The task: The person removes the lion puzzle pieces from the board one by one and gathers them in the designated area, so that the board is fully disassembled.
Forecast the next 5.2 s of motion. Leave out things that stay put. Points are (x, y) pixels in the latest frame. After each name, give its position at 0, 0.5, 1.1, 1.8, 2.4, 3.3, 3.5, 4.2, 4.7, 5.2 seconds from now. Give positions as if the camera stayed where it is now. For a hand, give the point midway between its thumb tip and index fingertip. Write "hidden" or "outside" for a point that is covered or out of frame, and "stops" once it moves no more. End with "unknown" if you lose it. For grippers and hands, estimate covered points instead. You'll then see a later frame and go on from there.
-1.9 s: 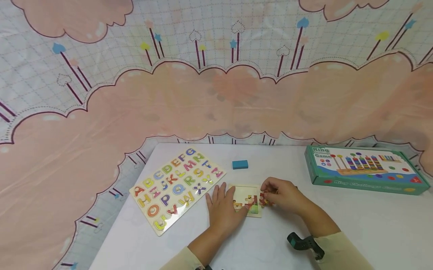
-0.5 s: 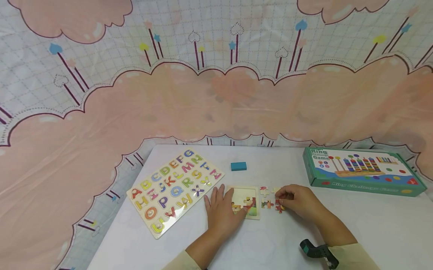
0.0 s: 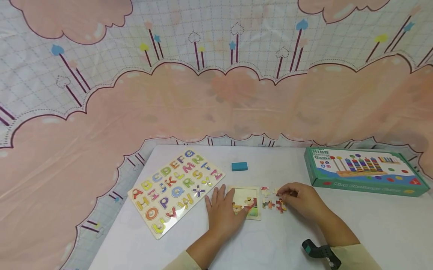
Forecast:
yellow and brown puzzle piece: (251, 202) (251, 202) (251, 202) (250, 201) (249, 201) (272, 203) (279, 204) (296, 206) stops
right hand: (275, 195) (261, 192) (245, 199) (246, 202) (245, 197) (267, 199) (274, 200) (291, 204) stops

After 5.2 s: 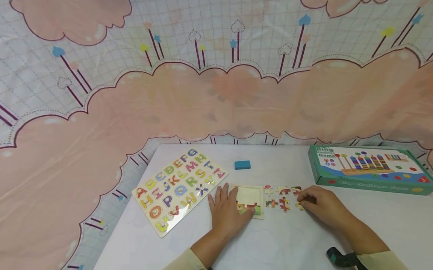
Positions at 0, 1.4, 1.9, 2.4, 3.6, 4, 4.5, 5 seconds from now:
left hand: (240, 197) (237, 199) (233, 203) (229, 203) stops
right hand: (295, 202) (276, 192) (256, 193) (235, 199) (231, 207) stops

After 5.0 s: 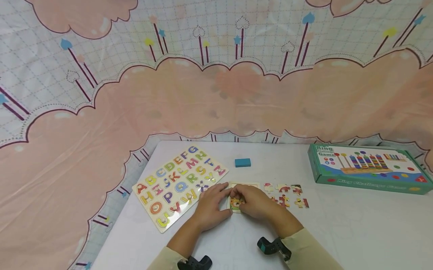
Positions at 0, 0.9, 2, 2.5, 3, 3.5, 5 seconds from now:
orange and green corner puzzle piece: (235, 202) (241, 200) (271, 212) (270, 213) stops
right hand: (231, 202) (237, 195) (264, 208) (265, 210) (265, 208) (251, 200) (241, 202)

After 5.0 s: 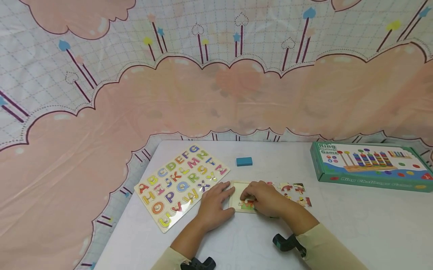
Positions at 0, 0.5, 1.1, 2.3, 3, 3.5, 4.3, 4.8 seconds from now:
lion body and grass puzzle piece: (246, 205) (246, 205) (246, 204) (246, 204) (246, 204) (258, 204) (279, 207) (289, 210)
right hand: (243, 201) (243, 202) (243, 201) (242, 202) (240, 202) (253, 200) (274, 203) (282, 207)

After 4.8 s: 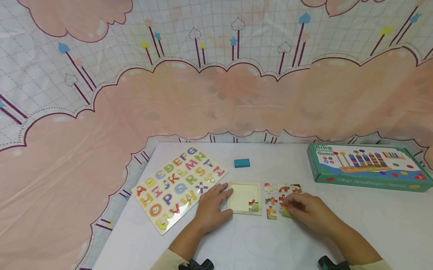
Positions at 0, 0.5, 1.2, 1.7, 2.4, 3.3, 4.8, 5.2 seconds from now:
left hand: (228, 199) (228, 199) (228, 199) (228, 199) (231, 197) (244, 202) stops
right hand: (280, 208) (279, 213) (279, 212) (279, 213) (279, 195) (248, 202) (249, 207) (248, 205)

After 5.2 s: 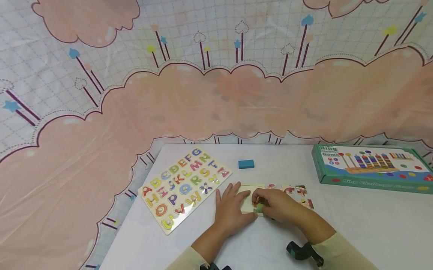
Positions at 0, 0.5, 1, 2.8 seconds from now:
green and brown corner puzzle piece: (259, 207) (262, 206) (274, 209) (309, 220)
right hand: (252, 206) (256, 203) (266, 206) (303, 217)

